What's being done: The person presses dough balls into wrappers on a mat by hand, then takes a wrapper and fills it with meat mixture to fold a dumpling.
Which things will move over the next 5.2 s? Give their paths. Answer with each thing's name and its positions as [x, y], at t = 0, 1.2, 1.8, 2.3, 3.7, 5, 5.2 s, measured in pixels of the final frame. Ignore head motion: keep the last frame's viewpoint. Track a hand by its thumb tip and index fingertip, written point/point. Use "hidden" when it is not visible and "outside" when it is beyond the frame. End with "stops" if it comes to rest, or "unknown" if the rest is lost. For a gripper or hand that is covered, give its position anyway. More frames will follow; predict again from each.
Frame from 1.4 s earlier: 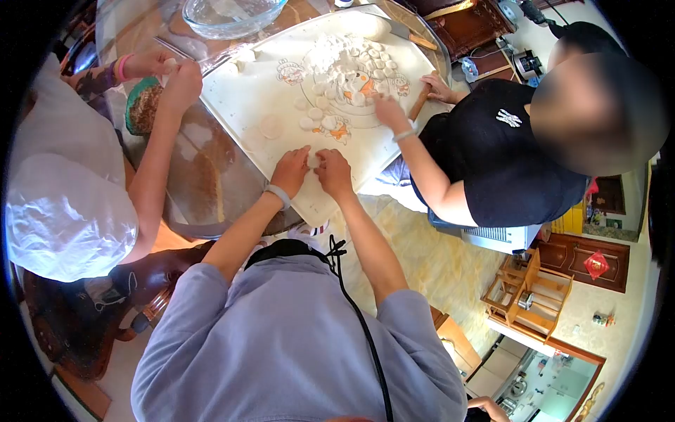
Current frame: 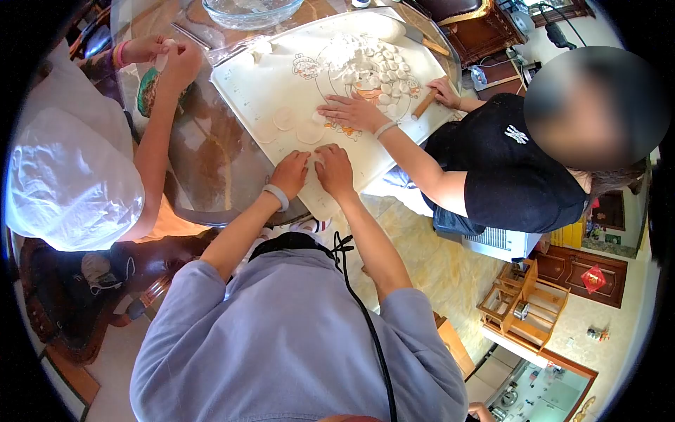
small dough piece: [314, 158] [326, 158] [329, 158] [328, 154] [341, 146] [346, 132] [360, 107]
left hand: [304, 169]/[309, 155] [309, 166]/[312, 156] [308, 166]/[310, 157] [317, 169]/[324, 152] [308, 170]/[314, 153] [312, 172]/[316, 160] [312, 173]/[316, 162]
right hand: [319, 163]/[318, 154] [327, 166]/[328, 152] [327, 161]/[330, 147] [330, 162]/[333, 150] [337, 150]/[345, 145] [343, 138]/[350, 133] [358, 105]/[360, 105]

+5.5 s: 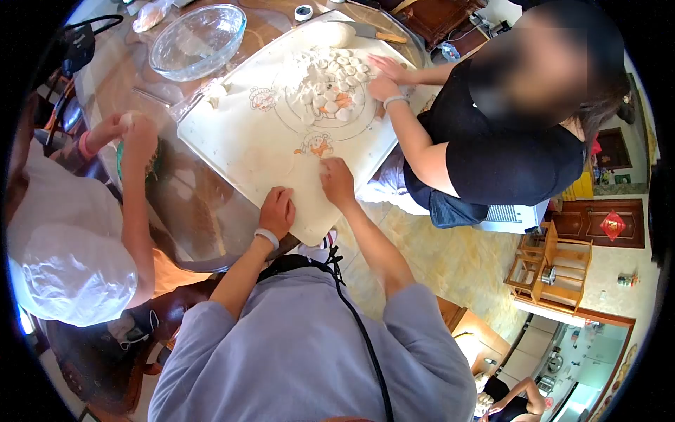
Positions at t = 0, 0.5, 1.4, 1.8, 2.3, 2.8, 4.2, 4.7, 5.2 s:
right hand: [323, 172]/[324, 163] [323, 206]/[317, 192] [322, 203]/[317, 194] [324, 210]/[317, 192] [322, 203]/[318, 196] [322, 214]/[317, 191] [319, 216]/[315, 191] [320, 210]/[316, 190] [316, 194]/[315, 180]

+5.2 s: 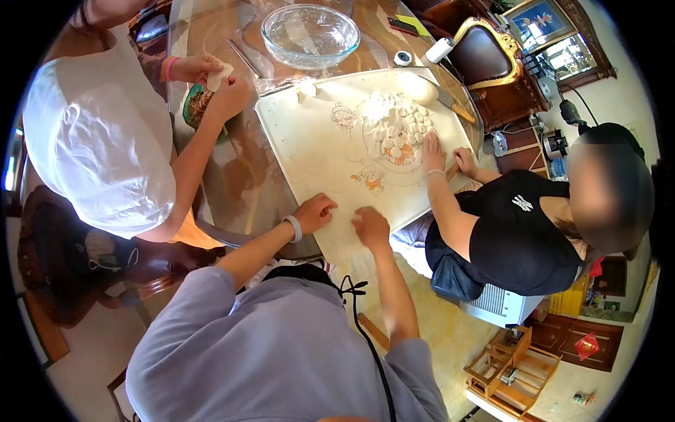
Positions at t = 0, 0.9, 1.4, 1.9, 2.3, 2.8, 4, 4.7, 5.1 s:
right hand: [356, 221]/[360, 209] [371, 177]/[376, 172] [363, 174]/[369, 166] [363, 176]/[365, 168] [362, 179]/[365, 169] [363, 181]/[363, 171] [356, 232]/[362, 217] [358, 220]/[358, 217] [358, 221]/[358, 218]

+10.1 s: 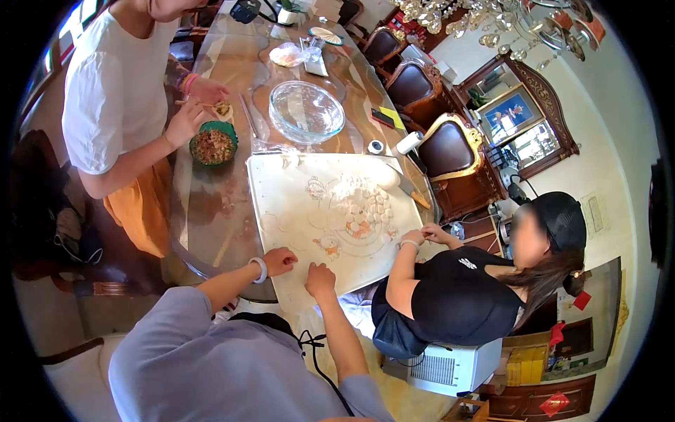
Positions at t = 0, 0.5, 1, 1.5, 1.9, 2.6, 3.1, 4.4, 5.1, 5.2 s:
right hand: [309, 281]/[314, 269] [312, 276]/[314, 269] [311, 278]/[311, 271] [311, 279]/[312, 271] [310, 277]/[312, 268] [309, 276]/[311, 269] [309, 276]/[312, 267] [325, 241]/[332, 238] [331, 249]/[335, 251] [326, 250]/[331, 251]

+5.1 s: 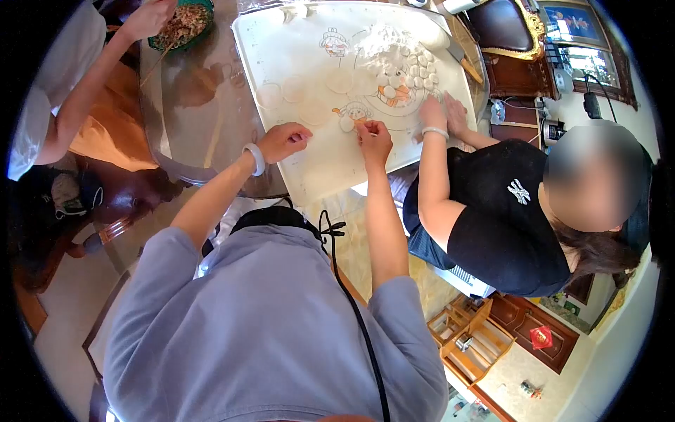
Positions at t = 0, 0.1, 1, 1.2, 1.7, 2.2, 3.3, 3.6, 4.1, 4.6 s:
round dumpling wrapper: [339, 81] [339, 81] [339, 81] [339, 81] [339, 81] [339, 81] [325, 61] [319, 64] stops
right hand: [358, 124]/[363, 125] [352, 124]/[358, 125] [352, 119]/[357, 124] [346, 119]/[355, 121] [362, 113]/[371, 116] [362, 87]/[380, 87] [352, 61]/[352, 62] [340, 104]/[340, 102] [355, 123]/[361, 112] [365, 87]/[374, 83]

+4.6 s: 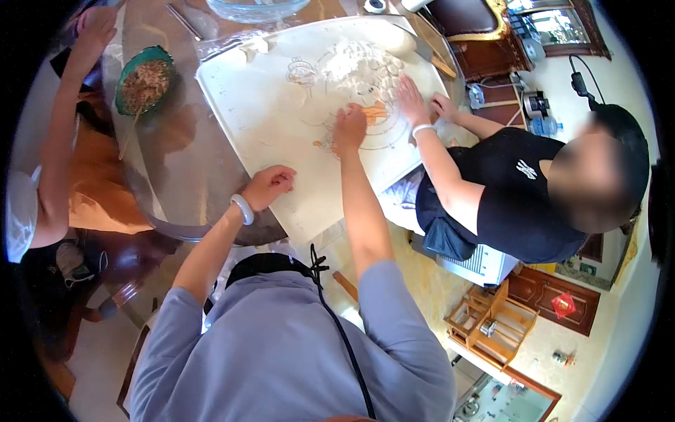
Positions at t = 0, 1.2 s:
right hand: [339, 112]/[348, 105] [324, 101]/[325, 101]

